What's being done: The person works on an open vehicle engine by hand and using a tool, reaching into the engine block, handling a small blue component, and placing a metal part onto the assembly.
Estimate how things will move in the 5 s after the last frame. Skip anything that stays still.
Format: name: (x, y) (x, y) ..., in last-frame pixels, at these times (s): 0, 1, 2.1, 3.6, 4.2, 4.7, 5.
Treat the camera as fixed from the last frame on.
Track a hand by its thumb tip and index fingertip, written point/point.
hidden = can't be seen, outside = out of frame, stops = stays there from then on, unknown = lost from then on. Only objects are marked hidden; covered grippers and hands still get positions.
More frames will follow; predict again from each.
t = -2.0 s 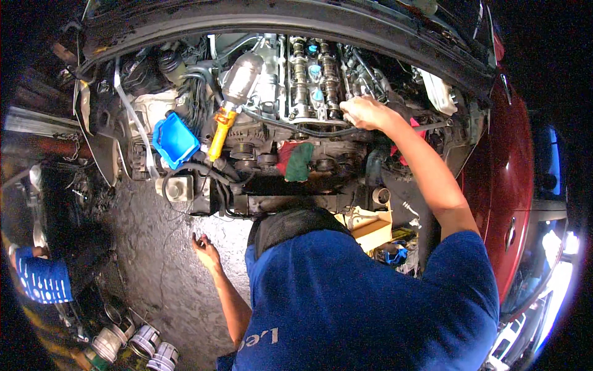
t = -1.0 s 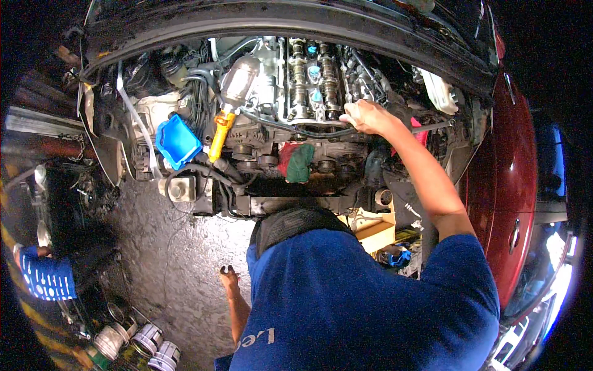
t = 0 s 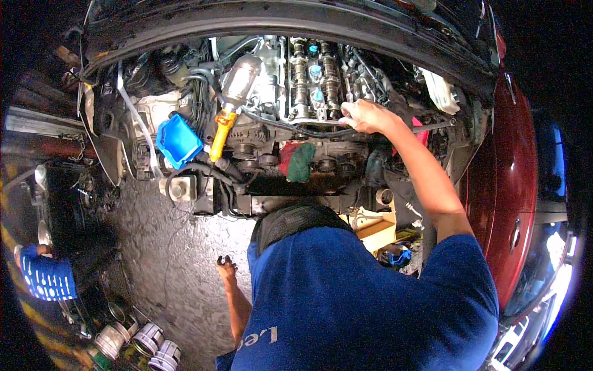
metal socket: hidden hidden (363, 105) (340, 185) (346, 104) (353, 115) (359, 122)
long engine bolt: hidden hidden (344, 115) (326, 191) (334, 150) (339, 117) (343, 124)
left hand: (227, 255)/(220, 254) (226, 254)/(220, 254) (216, 236)/(210, 232) (164, 161)/(162, 159) (250, 278)/(253, 279) (219, 228)/(217, 227) (218, 285)/(189, 295)
right hand: (345, 120)/(346, 116) (345, 118)/(345, 115) (359, 111)/(357, 106) (339, 189)/(339, 180) (341, 108)/(342, 105) (346, 115)/(346, 114) (356, 124)/(354, 121)

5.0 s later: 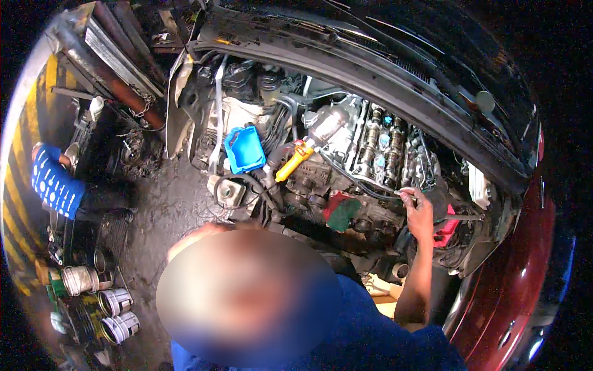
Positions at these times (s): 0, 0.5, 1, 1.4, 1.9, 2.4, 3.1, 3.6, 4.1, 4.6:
metal socket: (408, 194) (408, 198) (390, 192) (354, 228) (308, 180) (248, 138) (303, 187) (292, 172) (266, 156) (268, 169)
long engine bolt: (395, 191) (395, 196) hidden hidden hidden (230, 138) (288, 189) (278, 177) (251, 156) (254, 174)
dark metal bolt: hidden hidden hidden hidden (202, 58) (224, 135) hidden hidden (241, 163) (239, 164)
left hand: (288, 263)/(272, 258) (315, 319)/(321, 299) (218, 49)/(218, 43) (246, 42)/(239, 37) (192, 61)/(200, 57) (216, 142)/(220, 137) (259, 159)/(257, 158) (250, 140)/(252, 144) (239, 154)/(247, 153) (239, 170)/(238, 165)
right hand: (405, 195)/(404, 192) (404, 199)/(404, 195) (392, 198)/(392, 186) (350, 231)/(352, 226) (293, 180)/(294, 183) (236, 137)/(234, 135) (290, 189)/(289, 190) (281, 173)/(282, 177) (254, 156)/(256, 160) (255, 171)/(257, 174)

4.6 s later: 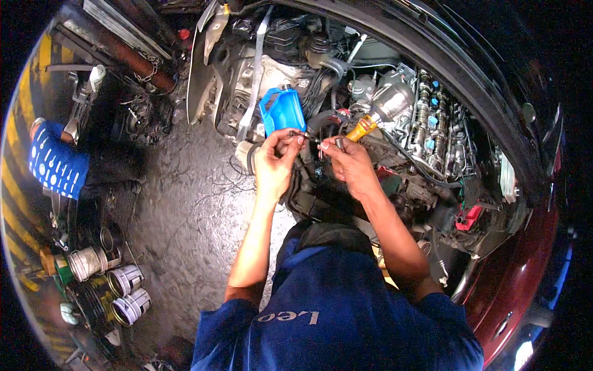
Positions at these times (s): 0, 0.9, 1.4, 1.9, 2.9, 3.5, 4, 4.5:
metal socket: (339, 144) (336, 150) (333, 152) (331, 153) (331, 150) (328, 172) (344, 173) (382, 224)
long engine bolt: (321, 148) (305, 145) (309, 145) (308, 144) (309, 142) (311, 176) (296, 148) hidden
dark metal bolt: (302, 135) (298, 141) (303, 143) (304, 142) (305, 141) (306, 173) (291, 148) hidden
left hand: (303, 142)/(300, 136) (299, 159)/(299, 149) (309, 161)/(302, 150) (309, 161)/(303, 150) (309, 159)/(303, 148) (311, 181)/(309, 174) (296, 156)/(293, 149) (283, 126)/(284, 124)
right hand: (324, 145)/(324, 148) (317, 150)/(317, 151) (316, 152)/(318, 153) (316, 153)/(319, 154) (317, 150)/(319, 151) (315, 173)/(318, 172) (331, 171)/(330, 171) (373, 221)/(371, 222)

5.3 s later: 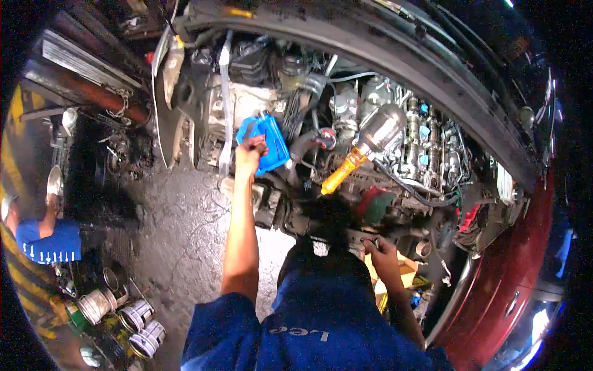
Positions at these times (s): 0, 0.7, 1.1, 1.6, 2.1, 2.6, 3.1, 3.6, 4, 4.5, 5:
metal socket: (376, 244) (391, 244) (419, 216) (446, 184) (429, 175) (424, 176) (426, 177) (429, 176) stops
left hand: (263, 144)/(263, 137) (239, 6)/outside (233, 19)/(224, 4) (265, 254)/(264, 251) (279, 280)/(281, 280) (280, 267)/(281, 262) (282, 271)/(281, 269) stops
right hand: (365, 242)/(365, 243) (388, 246)/(388, 235) (416, 238)/(417, 225) (448, 182)/(448, 178) (427, 175)/(426, 176) (427, 184)/(426, 178) (431, 185)/(428, 181) (428, 181)/(431, 177) (428, 180)/(429, 176) (431, 182)/(430, 175) (433, 183)/(430, 176)

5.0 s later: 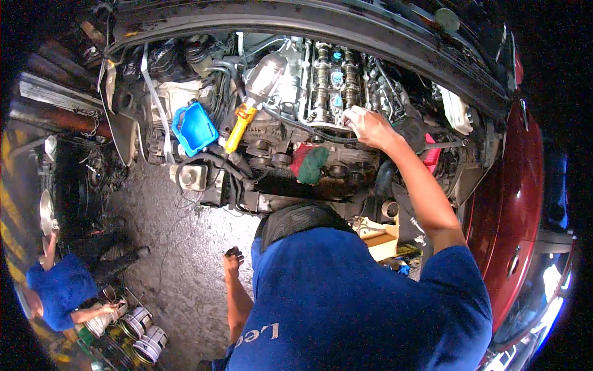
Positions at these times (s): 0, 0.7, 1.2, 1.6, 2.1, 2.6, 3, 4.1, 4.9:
right hand: (349, 121)/(346, 116) (347, 122)/(349, 117) (349, 124)/(352, 120) (350, 123)/(349, 119) (353, 119)/(358, 119) (352, 119)/(355, 117) (346, 121)/(353, 116) stops

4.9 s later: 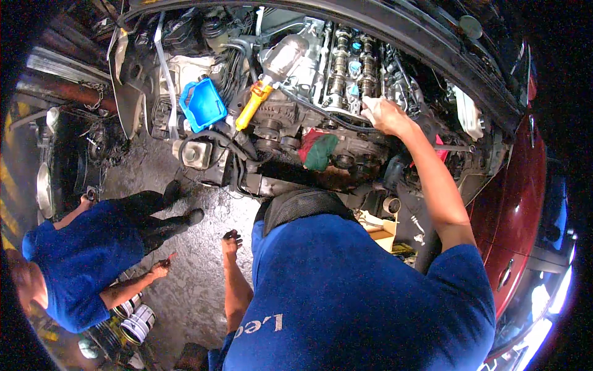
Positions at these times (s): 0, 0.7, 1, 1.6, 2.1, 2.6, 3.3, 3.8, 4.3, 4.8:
metal socket: (366, 108) (363, 108) (364, 107) (365, 110) (364, 107) (364, 107) (362, 107) (362, 108) (387, 96) (385, 104)
long engine bolt: hidden hidden hidden hidden hidden hidden hidden hidden (372, 106) (347, 112)
left hand: (234, 230)/(236, 230) (235, 231)/(237, 230) (234, 232)/(235, 230) (234, 236)/(236, 231) (233, 231)/(235, 230) (234, 232)/(235, 231) (233, 233)/(236, 231) (234, 233)/(236, 232) (232, 228)/(234, 228) (297, 161)/(295, 143)
right hand: (362, 113)/(366, 105) (366, 114)/(368, 110) (365, 111)/(367, 108) (363, 111)/(366, 105) (363, 113)/(365, 105) (365, 108)/(367, 107) (366, 113)/(367, 108) (364, 113)/(358, 106) (382, 99)/(378, 94) (377, 105)/(372, 91)

